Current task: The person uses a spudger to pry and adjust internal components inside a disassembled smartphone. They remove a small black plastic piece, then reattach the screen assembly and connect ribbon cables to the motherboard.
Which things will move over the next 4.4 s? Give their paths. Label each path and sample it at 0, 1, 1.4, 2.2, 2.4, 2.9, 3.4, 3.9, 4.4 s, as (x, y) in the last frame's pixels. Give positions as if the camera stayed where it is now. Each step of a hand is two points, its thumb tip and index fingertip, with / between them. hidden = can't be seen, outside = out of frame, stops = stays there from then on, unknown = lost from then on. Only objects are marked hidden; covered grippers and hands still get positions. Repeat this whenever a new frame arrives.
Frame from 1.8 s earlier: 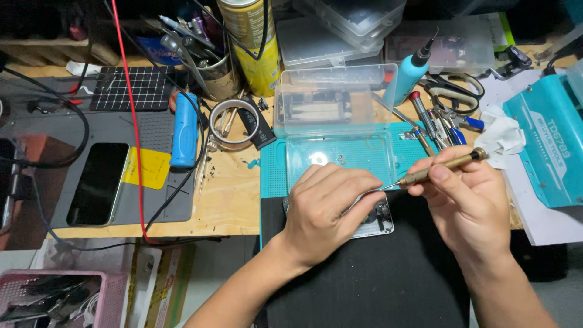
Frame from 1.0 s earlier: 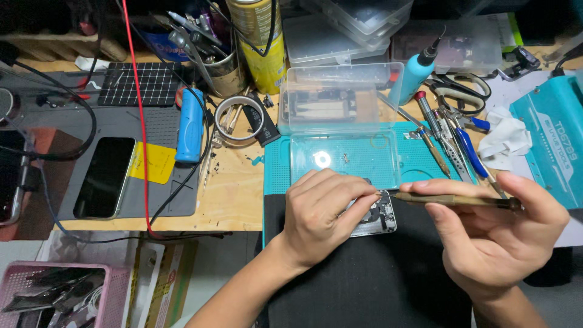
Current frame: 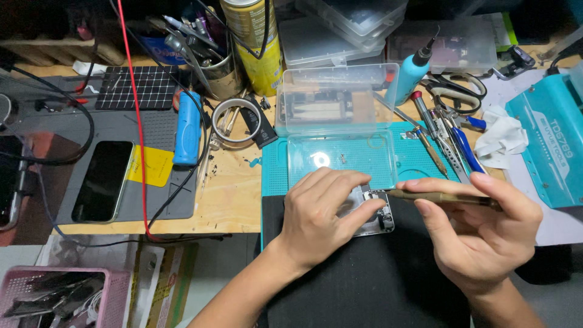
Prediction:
brass-colored precision screwdriver: (441, 197) (411, 201) (406, 189) (384, 185) (381, 185) (383, 184) (382, 184) (386, 181) (396, 148)
black phone screen assembly: (353, 200) (349, 199) (347, 199) (342, 199) (341, 199) (343, 200) (343, 200) (343, 200) (335, 208)
left hand: (379, 202)/(363, 181) (358, 232)/(367, 196) (358, 233)/(366, 201) (357, 232)/(361, 206) (357, 230)/(364, 205) (358, 231)/(363, 209) (357, 231)/(363, 204) (357, 231)/(362, 205) (354, 208)/(349, 176)
right hand: (426, 201)/(481, 172) (401, 208)/(425, 176) (398, 195)/(422, 163) (372, 193)/(377, 155) (380, 190)/(376, 155) (379, 193)/(376, 159) (383, 191)/(376, 160) (389, 187)/(388, 155) (398, 152)/(407, 122)

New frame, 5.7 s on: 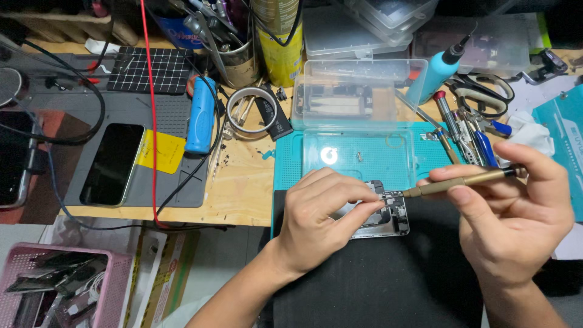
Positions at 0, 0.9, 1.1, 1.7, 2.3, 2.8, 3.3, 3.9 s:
brass-colored precision screwdriver: (455, 183) (448, 187) (438, 196) (422, 208) (405, 207) (409, 207) (410, 204) (407, 210)
black phone screen assembly: (355, 210) (355, 210) (362, 204) (368, 204) stops
left hand: (377, 204)/(368, 200) (377, 204)/(371, 198) (370, 226)/(364, 177) (365, 229)/(368, 184) stops
right hand: (459, 183)/(497, 141) (448, 191)/(487, 150) (437, 201)/(466, 163) (413, 215)/(428, 184) (405, 217)/(407, 187) (407, 217)/(410, 186) (403, 215)/(409, 187) (410, 221)/(411, 191)

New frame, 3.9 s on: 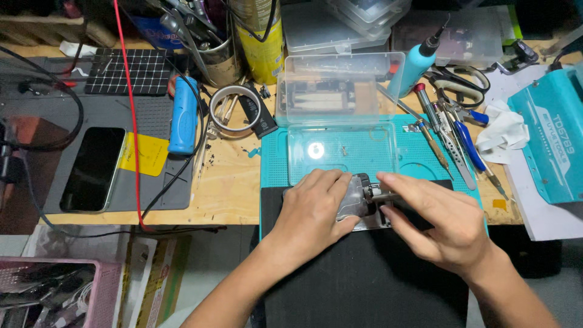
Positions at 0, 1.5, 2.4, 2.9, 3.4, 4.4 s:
brass-colored precision screwdriver: (386, 197) (410, 108) (453, 96) (425, 125) (400, 183) (401, 196)
black phone screen assembly: (351, 197) (336, 104) (355, 90) (343, 98) stops
left hand: (352, 222)/(349, 175) (338, 131)/(339, 79) (365, 116)/(373, 70) (348, 145)/(349, 118) (331, 158)/(330, 138) (340, 168)/(338, 155)
right hand: (390, 208)/(389, 178) (401, 116)/(404, 108) (437, 104)/(445, 95) (418, 130)/(413, 129) (389, 183)/(385, 167) (380, 220)/(387, 186)

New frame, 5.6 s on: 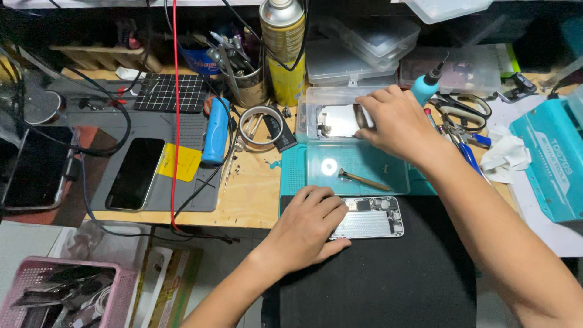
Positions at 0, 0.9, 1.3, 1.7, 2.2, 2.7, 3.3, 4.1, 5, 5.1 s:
black phone screen assembly: (351, 120) (377, 110) (399, 126) (376, 132) (350, 105) (357, 107) (358, 109) (376, 125) stops
opened silver phone body: (363, 218) (380, 200) (368, 190) stops
left hand: (346, 245)/(345, 210) (357, 191)/(371, 181) (330, 189)/(355, 173) (367, 150)/(367, 144) (350, 129)/(355, 127) (356, 134)/(360, 133) (357, 138)/(357, 137) (362, 146)/(361, 140) (357, 145)/(357, 137) (357, 146)/(357, 138)
right hand: (360, 135)/(359, 99) (387, 118)/(394, 111) (414, 129)/(418, 113) (378, 131)/(379, 96) (389, 161)/(377, 143) (379, 158)/(373, 142) (386, 165)/(373, 153) (383, 167)/(370, 155) (379, 166)/(367, 157) (378, 167)/(367, 158)

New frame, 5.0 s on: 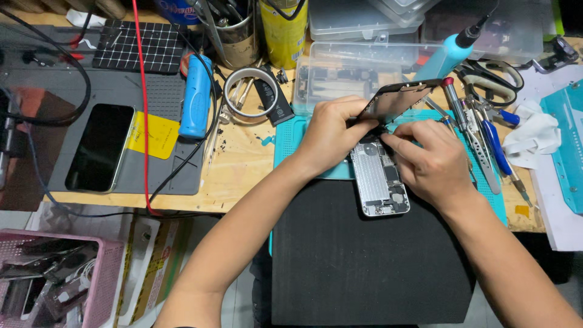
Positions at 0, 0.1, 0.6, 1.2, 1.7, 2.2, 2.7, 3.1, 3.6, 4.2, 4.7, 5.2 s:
left hand: (374, 123)/(375, 113) (373, 124)/(374, 114) (376, 124)/(377, 115) (365, 125)/(358, 116) (362, 121)/(357, 115) (363, 121)/(354, 117) (365, 124)/(358, 119) (365, 126)/(358, 121) (368, 126)/(364, 121) (363, 126)/(356, 122) (363, 126)/(358, 121) (366, 124)/(364, 119)

